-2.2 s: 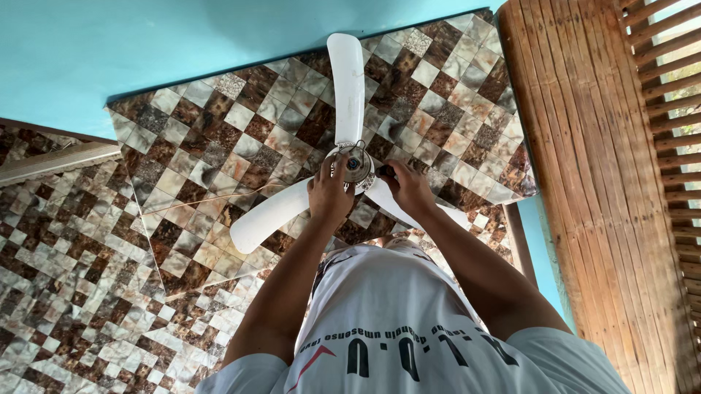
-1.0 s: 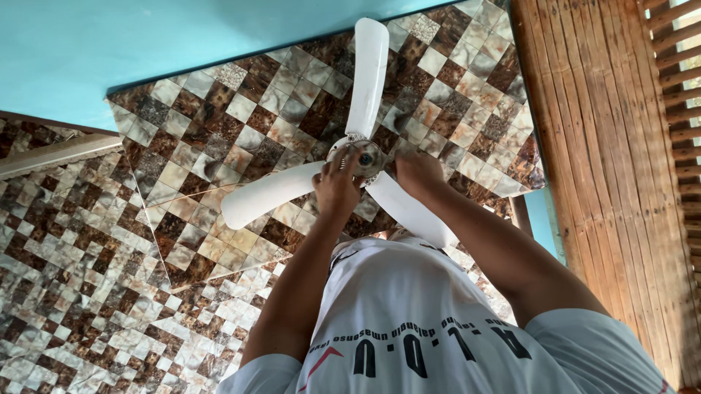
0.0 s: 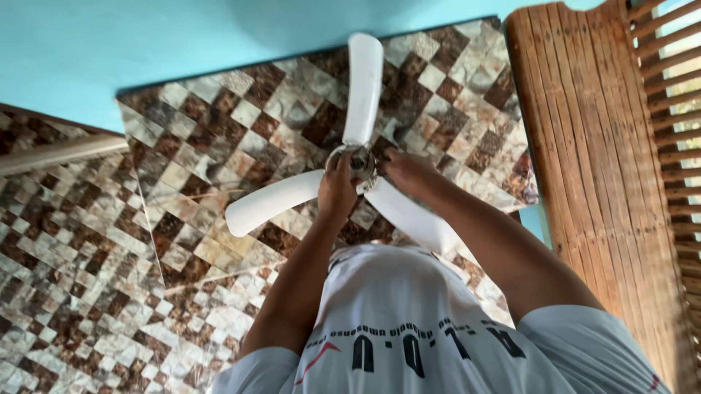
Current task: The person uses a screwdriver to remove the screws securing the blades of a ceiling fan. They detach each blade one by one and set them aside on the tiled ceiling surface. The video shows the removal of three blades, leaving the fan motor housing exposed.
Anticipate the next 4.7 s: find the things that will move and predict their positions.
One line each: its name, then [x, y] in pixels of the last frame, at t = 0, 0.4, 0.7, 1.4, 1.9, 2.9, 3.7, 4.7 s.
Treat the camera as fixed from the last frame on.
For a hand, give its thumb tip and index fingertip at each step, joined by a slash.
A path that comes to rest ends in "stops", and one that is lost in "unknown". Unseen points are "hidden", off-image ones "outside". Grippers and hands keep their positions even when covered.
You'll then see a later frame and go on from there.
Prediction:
black and yellow screwdriver: [381, 161] [380, 177] [385, 165] [389, 164] [390, 166] [380, 170] stops
left hand: [358, 179]/[349, 153] [360, 172]/[368, 143] [363, 172]/[362, 146] [373, 169]/[383, 150] [388, 178]/[380, 165] [386, 179]/[382, 159] [380, 179]/[371, 149] [380, 180]/[375, 148]
right hand: [391, 172]/[393, 159] [380, 184]/[371, 176] [389, 170]/[387, 163] [389, 174]/[384, 167] [391, 175]/[392, 164] [382, 183]/[379, 164] [384, 173]/[386, 162] [383, 178]/[385, 161]

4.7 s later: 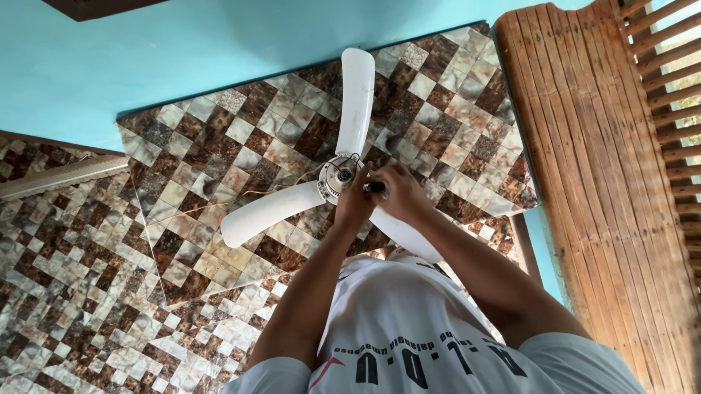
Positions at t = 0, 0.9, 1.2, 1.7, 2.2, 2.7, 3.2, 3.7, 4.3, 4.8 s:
left hand: [373, 196]/[368, 164] [379, 194]/[375, 161] [377, 195]/[373, 161] [376, 189]/[371, 160] [376, 192]/[378, 161] [380, 195]/[373, 160] [378, 194]/[378, 158] [376, 195]/[372, 162] [379, 194]/[375, 163] [381, 188]/[383, 161]

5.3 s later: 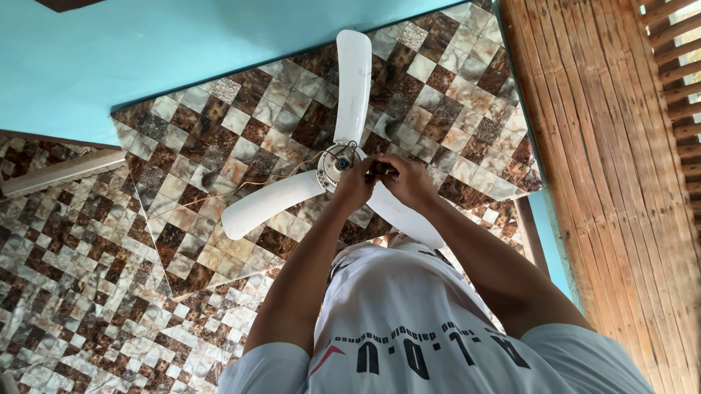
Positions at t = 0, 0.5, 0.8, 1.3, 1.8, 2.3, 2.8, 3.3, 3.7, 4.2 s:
black and yellow screwdriver: [381, 169] [380, 168] [378, 173] [376, 173] [374, 186] [375, 200] [381, 201] [378, 201] [371, 191] [367, 191]
left hand: [377, 175]/[378, 154] [359, 199]/[361, 191] [373, 212]/[370, 205] [386, 215]/[389, 214] [381, 208]/[388, 208] [367, 202]/[377, 206] [374, 198]/[381, 203] [374, 191]/[385, 191] stops
right hand: [382, 176]/[379, 158] [380, 177]/[383, 160] [381, 180]/[384, 164] [383, 182]/[386, 167] [378, 202]/[380, 186] [389, 226]/[383, 210] [393, 222]/[388, 206] [387, 203]/[375, 196] [375, 202]/[377, 191] [371, 205]/[365, 196]

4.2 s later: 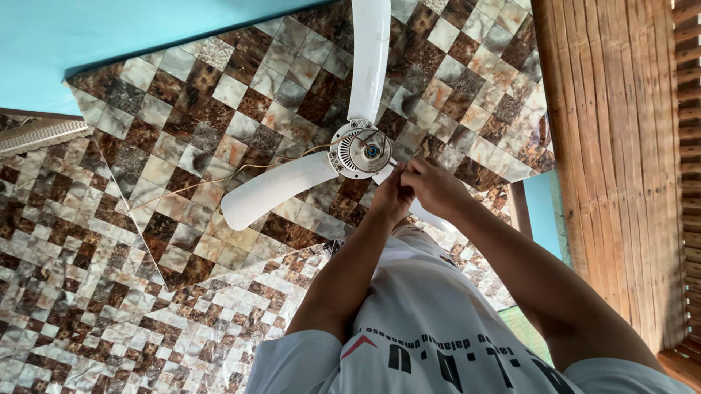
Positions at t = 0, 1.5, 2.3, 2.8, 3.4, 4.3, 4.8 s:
white three-blade ceiling fan: [360, 150] [360, 150] [360, 150] [367, 152] [338, 169] [346, 170] [346, 170]
black and yellow screwdriver: [403, 172] [404, 164] [413, 164] [413, 168] [383, 173] [395, 184] [396, 188]
left hand: [397, 164]/[410, 167] [391, 164]/[402, 162] [376, 209]/[381, 177] [372, 166]/[354, 140] [347, 175]/[331, 172] [379, 202]/[377, 198] [389, 198]/[390, 195]
right hand: [408, 187]/[402, 178] [405, 176]/[408, 160] [417, 170]/[423, 155] [415, 177]/[423, 163] [392, 185]/[383, 170] [410, 193]/[400, 183] [411, 196]/[403, 185]

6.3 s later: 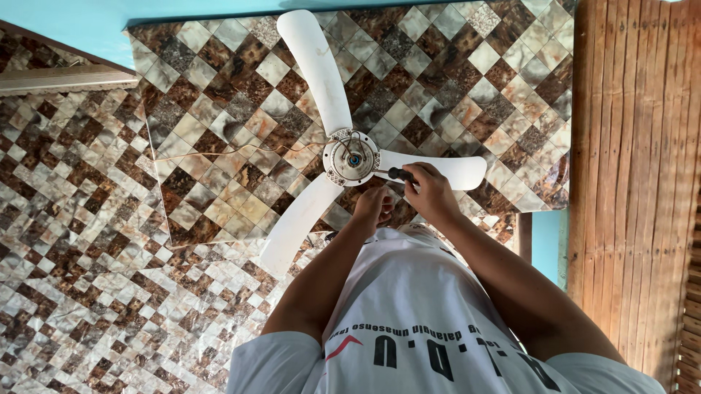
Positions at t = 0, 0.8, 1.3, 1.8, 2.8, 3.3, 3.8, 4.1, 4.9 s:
black and yellow screwdriver: [396, 174] [404, 178] [396, 177] [394, 175] [399, 177] [409, 179] [414, 172] [419, 187] [410, 169]
left hand: [384, 188]/[389, 193] [395, 173]/[406, 178] [385, 170]/[394, 172] [386, 173]/[396, 178] [395, 176]/[401, 177] [406, 178]/[406, 178] [364, 193]/[362, 193] [363, 190]/[364, 190] [366, 196]/[363, 179]
right hand: [407, 181]/[406, 167] [414, 183]/[418, 175] [401, 187]/[408, 180] [399, 193]/[394, 182] [409, 194]/[403, 186] [412, 195]/[418, 173] [406, 169]/[403, 169] [373, 181]/[369, 173] [371, 176]/[372, 174]

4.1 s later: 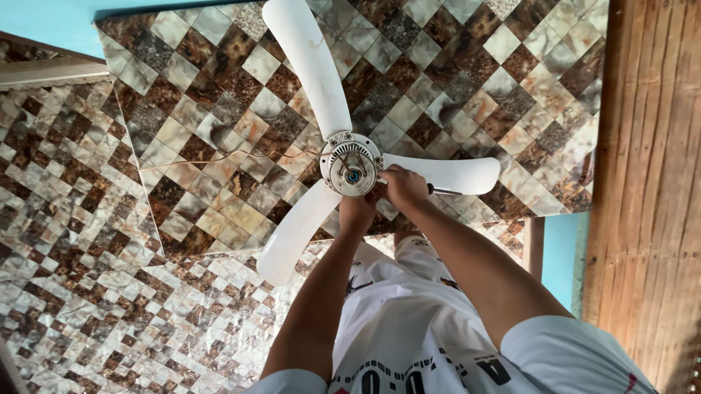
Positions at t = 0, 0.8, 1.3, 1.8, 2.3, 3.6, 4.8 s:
white three-blade ceiling fan: [352, 165] [352, 165] [352, 165] [352, 165] [352, 165] [352, 165] [372, 155]
black and yellow screwdriver: [430, 189] [422, 168] [424, 182] [425, 170] [501, 146] [435, 158] [422, 155]
left hand: [371, 191]/[373, 190] [374, 198]/[371, 180] [370, 202]/[365, 179] [375, 197]/[371, 183] [420, 188]/[418, 169] [392, 188]/[383, 167] [403, 190]/[398, 154]
right hand: [382, 183]/[378, 174] [380, 176]/[381, 174] [374, 172]/[385, 168] [375, 167]/[382, 166] [495, 139]/[498, 139] [444, 155]/[445, 144] [425, 160]/[428, 148]

